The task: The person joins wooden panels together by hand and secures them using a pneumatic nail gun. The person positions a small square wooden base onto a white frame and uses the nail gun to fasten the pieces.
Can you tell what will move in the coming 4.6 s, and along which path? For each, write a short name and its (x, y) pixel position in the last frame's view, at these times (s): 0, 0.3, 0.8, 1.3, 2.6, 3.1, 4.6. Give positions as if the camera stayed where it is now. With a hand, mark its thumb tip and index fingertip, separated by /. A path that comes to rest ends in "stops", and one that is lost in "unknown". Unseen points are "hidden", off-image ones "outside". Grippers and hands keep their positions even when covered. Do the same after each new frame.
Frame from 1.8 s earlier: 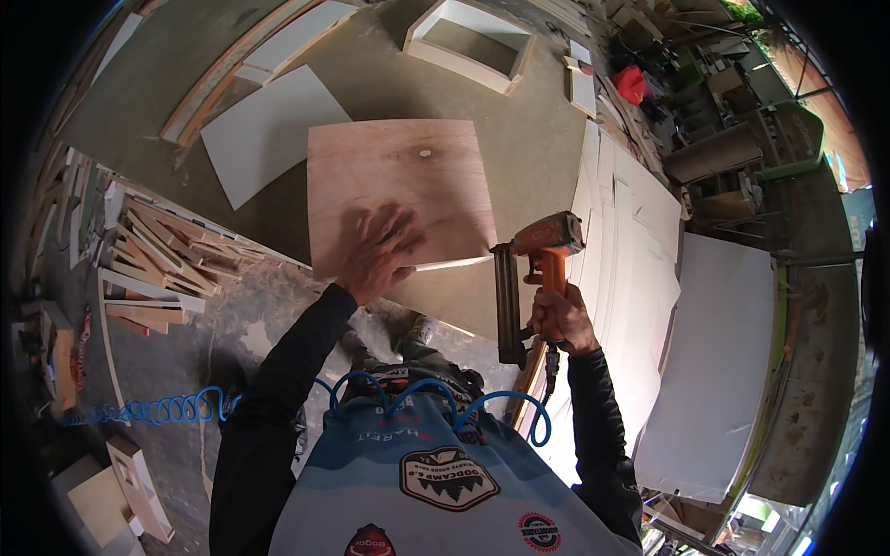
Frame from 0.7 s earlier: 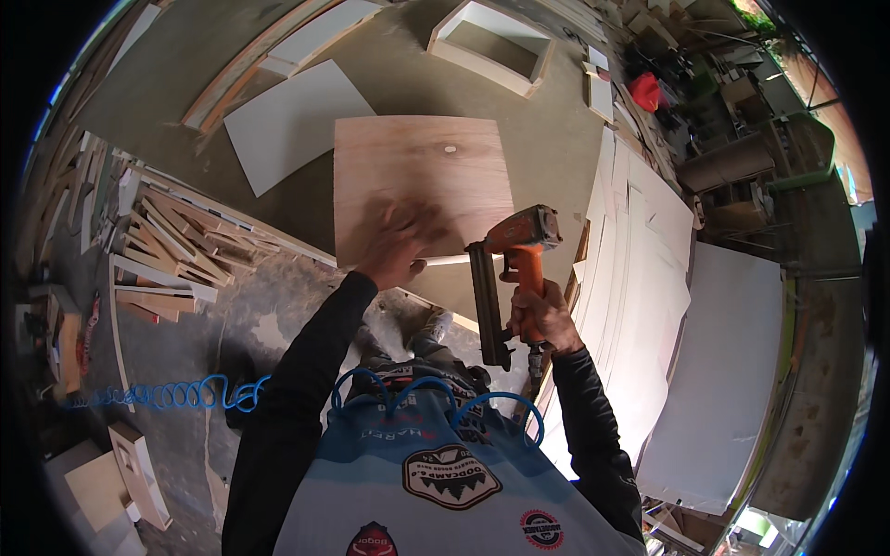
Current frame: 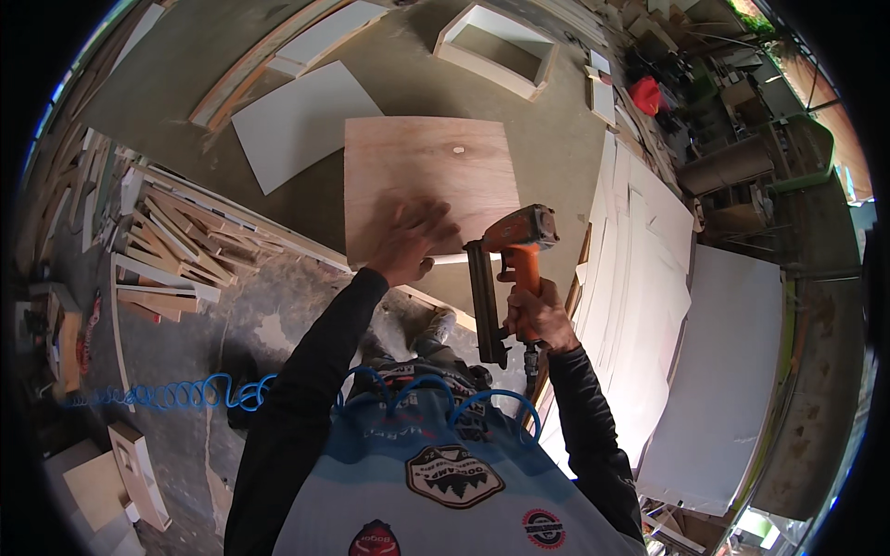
orange pneumatic nail gun: (512, 263) (502, 264) (471, 263) (464, 264) (420, 260) (411, 260) (539, 267)
left hand: (427, 261)/(454, 228) (383, 265)/(397, 223) (346, 270)/(362, 223) (349, 271)/(364, 223) (326, 262)/(365, 217) (327, 262)/(366, 217) (341, 237)/(330, 236)
right hand: (514, 296)/(503, 280) (505, 300)/(495, 281) (473, 301)/(462, 284) (465, 301)/(456, 284) (426, 302)/(418, 286) (419, 303)/(409, 280) (553, 227)/(550, 231)

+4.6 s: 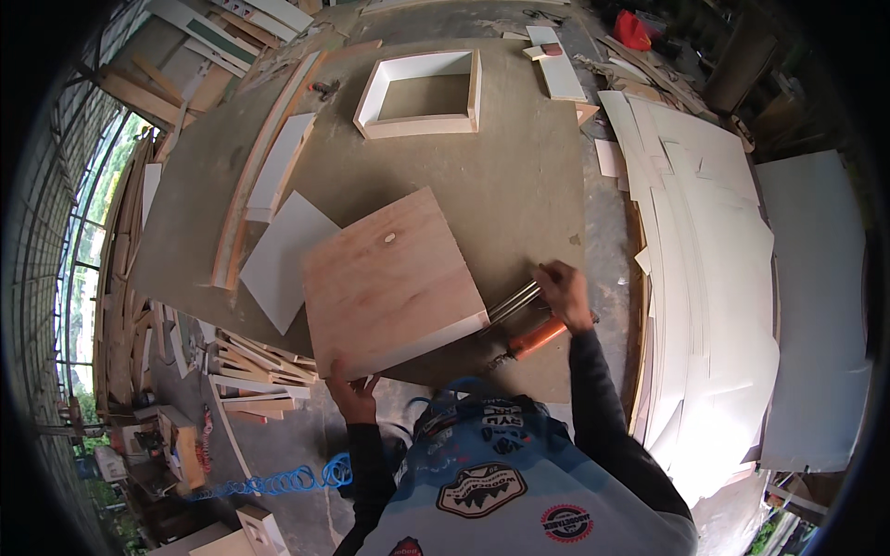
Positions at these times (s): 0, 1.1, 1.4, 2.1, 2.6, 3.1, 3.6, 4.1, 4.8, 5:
orange pneumatic nail gun: (531, 322) (539, 313) (539, 313) (556, 287) (558, 263) (539, 268) (535, 269) (525, 274) (493, 286) (491, 287)
white box frame with plywood base: (391, 285) (394, 251) (415, 242) (410, 240) stops
left hand: (336, 361)/(337, 354) (307, 246)/(312, 236) (345, 235)/(339, 216) (412, 321)/(385, 287) (412, 320)/(367, 288) (399, 318)/(368, 287) unknown
right hand: (535, 272)/(539, 273) (407, 342)/(408, 347) (517, 332)/(522, 336) (542, 296)/(548, 296) (558, 267)/(566, 274) (540, 282)/(550, 285) (538, 285)/(548, 289) (529, 292)/(536, 294) (501, 308)/(506, 311) (498, 310)/(501, 305)

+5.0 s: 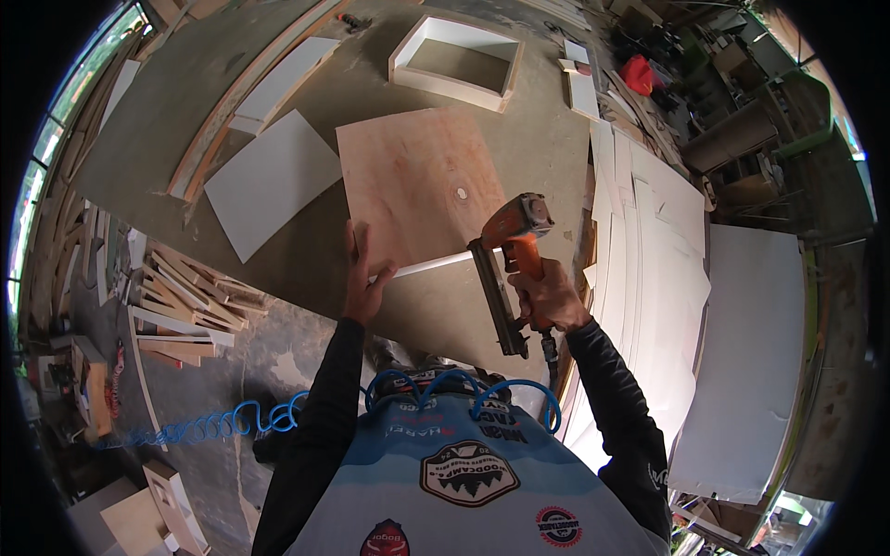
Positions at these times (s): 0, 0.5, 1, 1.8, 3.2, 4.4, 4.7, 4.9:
orange pneumatic nail gun: (513, 254) (498, 257) (474, 262) (443, 267) (452, 276) (522, 291) stops
white box frame with plywood base: (421, 189) (419, 191) (420, 192) (422, 191) (420, 189) (415, 189) (401, 191) (389, 185)
left hand: (394, 265)/(368, 224) (378, 260)/(367, 228) (370, 259)/(371, 231) (367, 255)/(373, 233) (371, 258)/(365, 227) (353, 247)/(344, 243) (337, 262)/(330, 253) (323, 271)/(319, 261)
right hand: (513, 278)/(511, 275) (498, 282)/(496, 278) (473, 289)/(474, 285) (440, 299)/(437, 290) (446, 305)/(446, 295) (534, 219)/(521, 218) (482, 200)/(470, 179) (454, 208)/(457, 178)

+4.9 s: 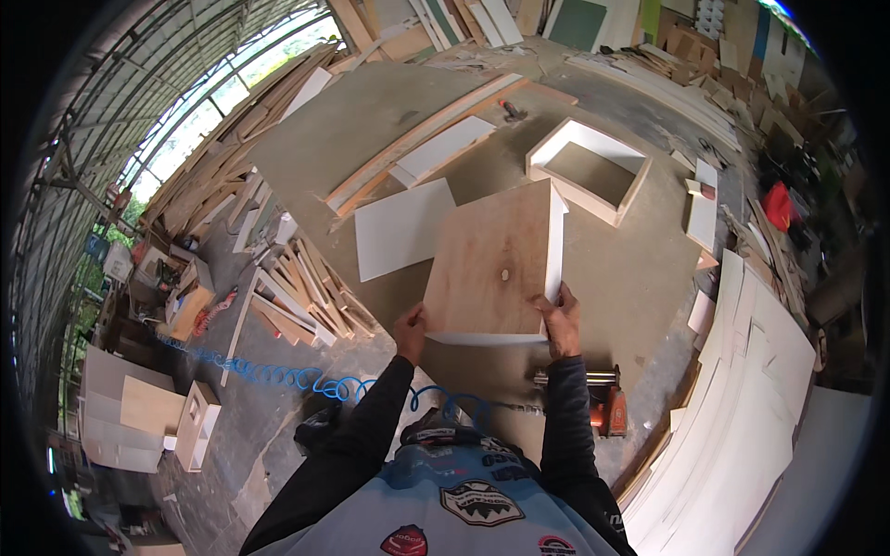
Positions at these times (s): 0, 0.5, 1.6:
white box frame with plywood base: (495, 265) (368, 232) (286, 194)
left hand: (423, 315)/(424, 307) (358, 275)/(347, 256) (291, 221)/(278, 207)
right hand: (533, 300)/(550, 276) (392, 333)/(389, 281) (393, 291)/(405, 265)

